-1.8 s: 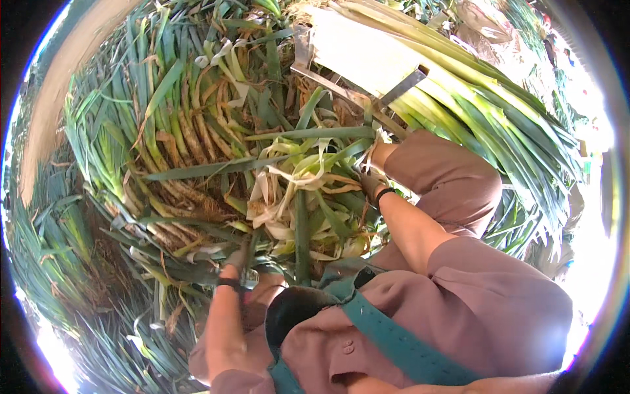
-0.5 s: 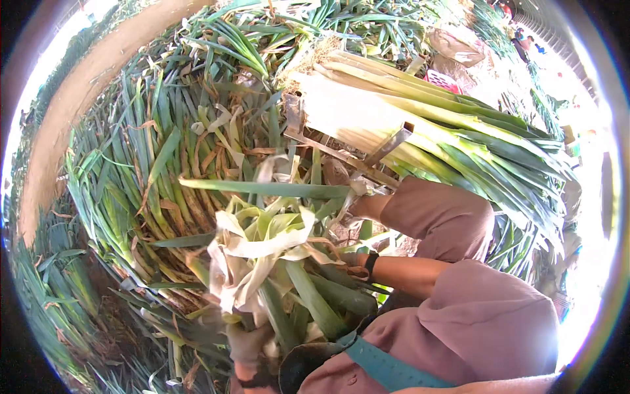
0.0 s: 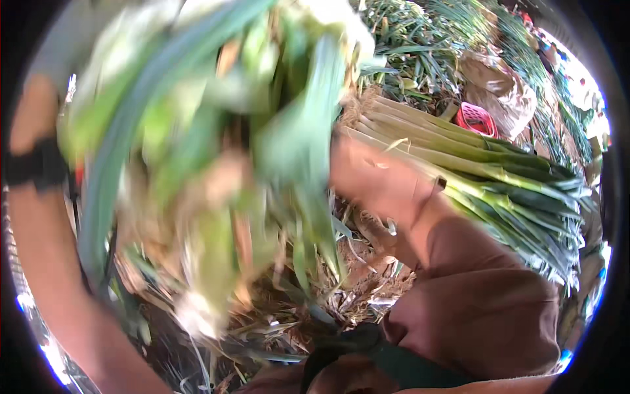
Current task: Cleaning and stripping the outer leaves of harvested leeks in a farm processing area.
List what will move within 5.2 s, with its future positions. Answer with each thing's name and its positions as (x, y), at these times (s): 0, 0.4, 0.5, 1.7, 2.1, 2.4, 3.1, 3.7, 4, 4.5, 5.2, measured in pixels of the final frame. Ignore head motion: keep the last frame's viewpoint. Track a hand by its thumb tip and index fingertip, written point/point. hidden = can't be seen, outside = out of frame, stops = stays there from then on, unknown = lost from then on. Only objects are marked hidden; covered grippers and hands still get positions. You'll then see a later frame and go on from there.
bunch of leek leaf scraps: (217, 138) (286, 114) (283, 121) (283, 121) (283, 121) (283, 121) hidden hidden hidden hidden hidden
long leek with roots: hidden hidden hidden (238, 231) (237, 244) (241, 273) (263, 290) (241, 312) (233, 314) (256, 298) (284, 326)
left hand: (131, 135)/(118, 102) (197, 249)/(196, 242) (205, 261)/(205, 254) (219, 325)/(214, 318) (214, 326)/(211, 320) (206, 304)/(212, 300) (245, 289)/(245, 272) (193, 286)/(187, 274) (191, 313)/(184, 294) (241, 316)/(227, 308) (242, 316)/(235, 300)
right hand: (275, 115)/(273, 112) (315, 23)/(318, 25) (314, 42)/(317, 44) (248, 275)/(254, 264) (267, 273)/(278, 268) (303, 327)/(301, 310) (270, 298)/(268, 277) (382, 330)/(382, 319) (348, 325)/(340, 296) (333, 313)/(334, 296) (376, 342)/(370, 326)

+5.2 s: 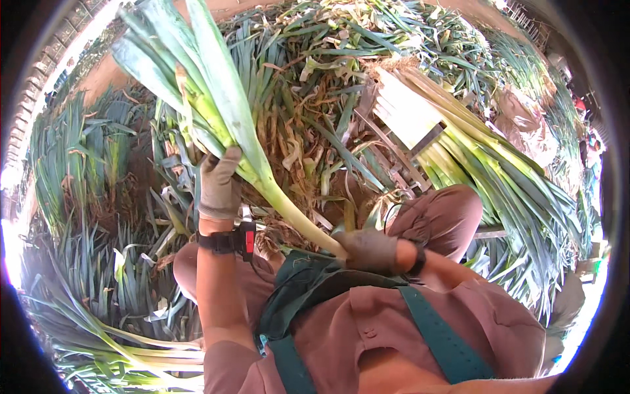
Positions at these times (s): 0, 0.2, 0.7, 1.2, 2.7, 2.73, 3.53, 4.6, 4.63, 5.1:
long leek with roots: (266, 185) (298, 188) (294, 192) (266, 196) (234, 149) (226, 150) (190, 200) (188, 194) (191, 192) (181, 181)
long outer leek leaf: hidden hidden (305, 134) (353, 171) hidden hidden hidden (423, 224) (419, 227) (367, 241)
left hand: (238, 145)/(238, 135) (282, 160)/(281, 151) (285, 167)/(283, 164) (246, 172)/(242, 165) (199, 100)/(209, 95) (187, 97)/(197, 91) (144, 159)/(144, 162) (124, 169)/(129, 153) (125, 168)/(130, 153) (124, 168)/(126, 159)
right hand: (341, 260)/(340, 242) (329, 220)/(319, 190) (292, 194)/(298, 173) (369, 227)/(378, 212) (276, 204)/(285, 191) (266, 203)/(274, 190) (393, 276)/(400, 268) (355, 254)/(352, 261) (369, 260)/(369, 267) (306, 230)/(293, 175)

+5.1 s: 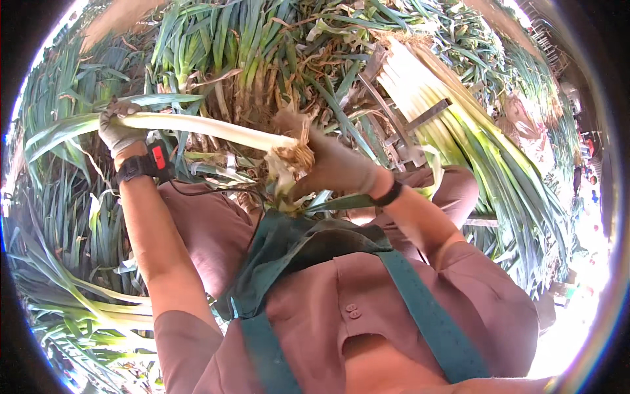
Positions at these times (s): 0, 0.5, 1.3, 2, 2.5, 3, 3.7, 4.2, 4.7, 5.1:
long leek with roots: (172, 122) (190, 129) (245, 89) (256, 109) (221, 95) (372, 53) (440, 72) (485, 67) (449, 56) hidden
long outer leek leaf: (359, 201) (400, 184) (428, 180) (414, 172) (380, 192) (363, 184) (342, 175) stops
left hand: (116, 104)/(119, 95) (156, 88)/(152, 92) (208, 39)/(217, 47) (234, 79)/(238, 83) (200, 80)/(210, 76) (428, 52)/(446, 69) (363, 122)/(344, 112) (293, 99)/(278, 47) (364, 136)/(354, 94) (279, 101)/(275, 86)
right hand: (296, 179)/(292, 119) (300, 218)/(299, 210) (366, 194)/(362, 187) (333, 190)/(343, 190) (432, 180)/(433, 167) (350, 40)/(323, 33) (433, 73)/(433, 63) (489, 64)/(479, 50) (474, 81)/(461, 41) unknown

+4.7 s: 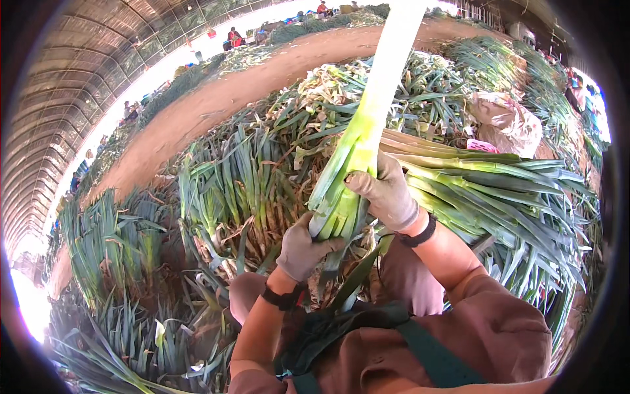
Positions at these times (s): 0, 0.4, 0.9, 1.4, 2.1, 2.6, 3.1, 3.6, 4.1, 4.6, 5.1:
long leek with roots: (366, 143) (416, 2) (310, 50) (486, 95) (452, 163) (444, 161) (443, 172) (414, 158) hidden hidden hidden
leek with broad green leaves: hidden hidden hidden hidden hidden hidden hidden hidden (257, 215) (265, 220) (277, 214)
left hand: (336, 241)/(319, 214) (271, 241)/(264, 233) (289, 232)/(288, 228) (409, 166)/(407, 157) (450, 179)/(438, 170) (451, 178)/(439, 168) (455, 177)/(440, 170) (348, 161)/(349, 161) (208, 243)/(215, 243) (219, 254)/(223, 255) (228, 244)/(235, 245)
right hand: (351, 177)/(341, 146) outside (413, 30)/(403, 13) (525, 112)/(520, 91) (477, 166)/(482, 159) (465, 164)/(473, 161) (457, 174)/(464, 170) (443, 145)/(441, 131) (287, 232)/(298, 230) (266, 232)/(275, 232) (299, 249)/(302, 239)

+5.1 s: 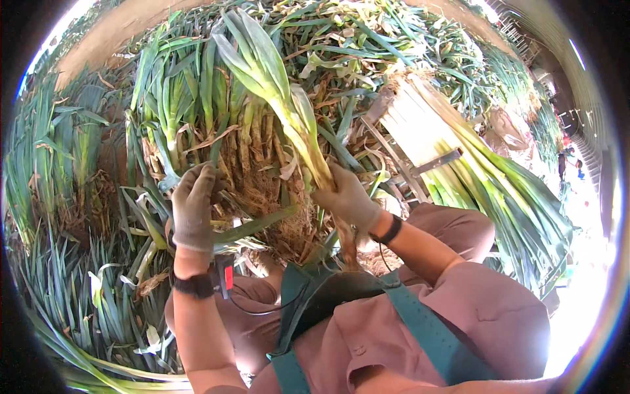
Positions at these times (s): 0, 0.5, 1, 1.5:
leek with broad green leaves: (300, 138) (274, 198) (281, 210) (285, 214)
left hand: (205, 169)/(214, 169) (239, 159)/(245, 151) (266, 194)/(263, 182) (275, 199)/(275, 195)
right hand: (311, 194)/(314, 178) (324, 218)/(308, 215) (339, 224)/(343, 203) (293, 221)/(301, 200)

